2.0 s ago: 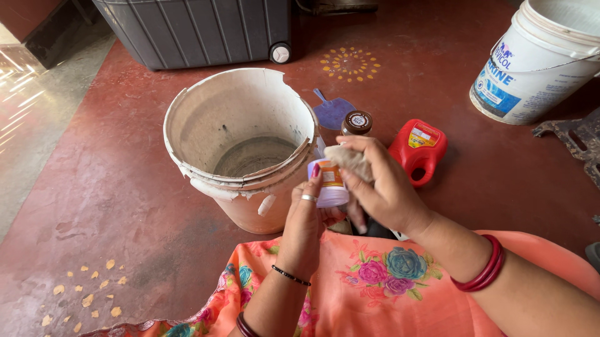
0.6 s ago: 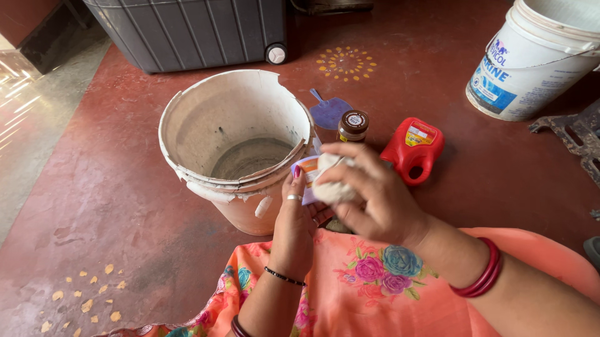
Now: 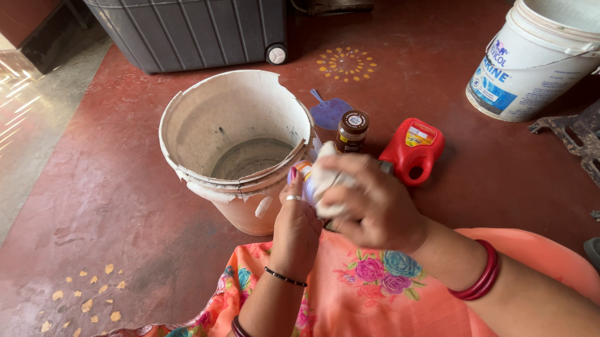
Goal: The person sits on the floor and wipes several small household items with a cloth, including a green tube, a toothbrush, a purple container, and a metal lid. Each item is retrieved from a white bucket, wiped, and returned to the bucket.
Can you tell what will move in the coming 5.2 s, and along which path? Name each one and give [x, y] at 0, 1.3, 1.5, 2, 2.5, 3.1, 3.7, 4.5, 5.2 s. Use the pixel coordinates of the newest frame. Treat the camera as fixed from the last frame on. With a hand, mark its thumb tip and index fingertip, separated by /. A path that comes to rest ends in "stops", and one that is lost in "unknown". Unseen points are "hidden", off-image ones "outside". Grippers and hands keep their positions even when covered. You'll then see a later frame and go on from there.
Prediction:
small purple container with orange label: [306, 182] [316, 187] [308, 182] [324, 182] [368, 182] [359, 216] stops
off-white wiping cloth: [330, 183] [347, 187] [346, 193] [354, 184] [375, 177] [370, 169] [327, 207] hidden hidden
white bucket with broken rim: [239, 150] [239, 150] [239, 150] [239, 150] [239, 150] [246, 153] [294, 211] [285, 227] [262, 237]
black side mirror with stem: hidden hidden hidden hidden hidden [288, 187] [288, 187] [283, 198] [272, 202]
left hand: [294, 176]/[310, 167] [292, 173]/[331, 184] [280, 172]/[321, 180] [298, 176]/[319, 175] [306, 187]/[283, 144] [305, 204]/[305, 205] [377, 280]/[374, 277] [357, 313]/[355, 282] [344, 322]/[359, 263]
right hand: [332, 208]/[331, 197] [349, 201]/[337, 174] [351, 200]/[336, 184] [328, 200]/[322, 156] [369, 191]/[366, 166] [371, 174]/[366, 159] [331, 211]/[311, 197] [293, 185]/[283, 175] [297, 212]/[285, 203]

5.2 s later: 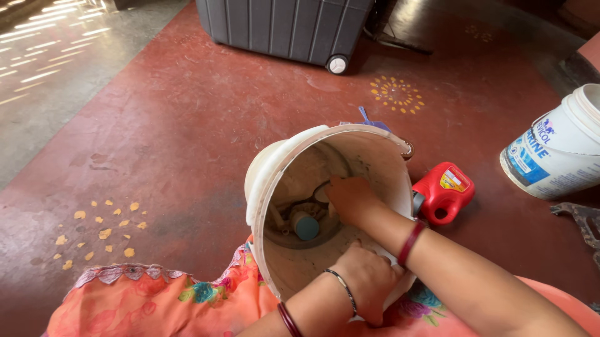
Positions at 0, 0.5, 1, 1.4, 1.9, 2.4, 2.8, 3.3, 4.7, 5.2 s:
off-white wiping cloth: hidden [409, 186] [492, 182] [553, 200] [448, 168] [422, 160] [523, 136] [482, 146] [450, 146] [411, 183]
white bucket with broken rim: [328, 217] [322, 160] [342, 137] stops
black side mirror with stem: [322, 193] [376, 171] [458, 125] [465, 159] [451, 123] [454, 139] [439, 170] [428, 193] [416, 136] [430, 152]
left hand: [374, 322]/[399, 274] [362, 248]/[380, 231] [360, 161]/[368, 131] [370, 177]/[369, 162] [418, 210]/[412, 203] [390, 210]/[387, 201] [379, 203]/[373, 189] [397, 211]/[395, 221] [423, 214]/[412, 233] [413, 219]/[398, 223]
right hand: [342, 209]/[334, 197] [396, 197]/[407, 175] [477, 176]/[493, 151] [520, 210]/[538, 166] [444, 187]/[446, 168] [415, 186]/[421, 171] [504, 140]/[532, 129] [463, 168]/[478, 157] [447, 151]/[468, 137] [410, 182]/[424, 170]

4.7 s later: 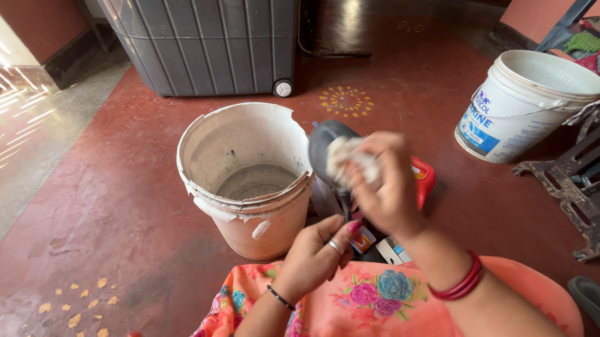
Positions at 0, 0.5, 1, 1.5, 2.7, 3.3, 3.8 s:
off-white wiping cloth: [352, 161] [331, 202] [344, 187] [355, 184] hidden [407, 221] [411, 231]
white bucket with broken rim: [247, 179] [247, 179] [247, 179] [247, 179] [250, 177] [240, 168] [245, 172]
black side mirror with stem: [332, 154] [349, 166] [339, 206] [348, 204] [390, 201] [389, 223] [389, 223]
left hand: [354, 227]/[352, 246] [347, 234]/[338, 240] [338, 226]/[334, 240] [330, 217]/[338, 236] [198, 179]/[201, 174] [190, 193]/[179, 162] [191, 196]/[186, 163]
right hand: [352, 166]/[364, 150] [330, 201]/[339, 188] [344, 187]/[347, 174] [357, 179]/[355, 169] [374, 224]/[370, 225] [396, 210]/[390, 199] [408, 225]/[403, 210]

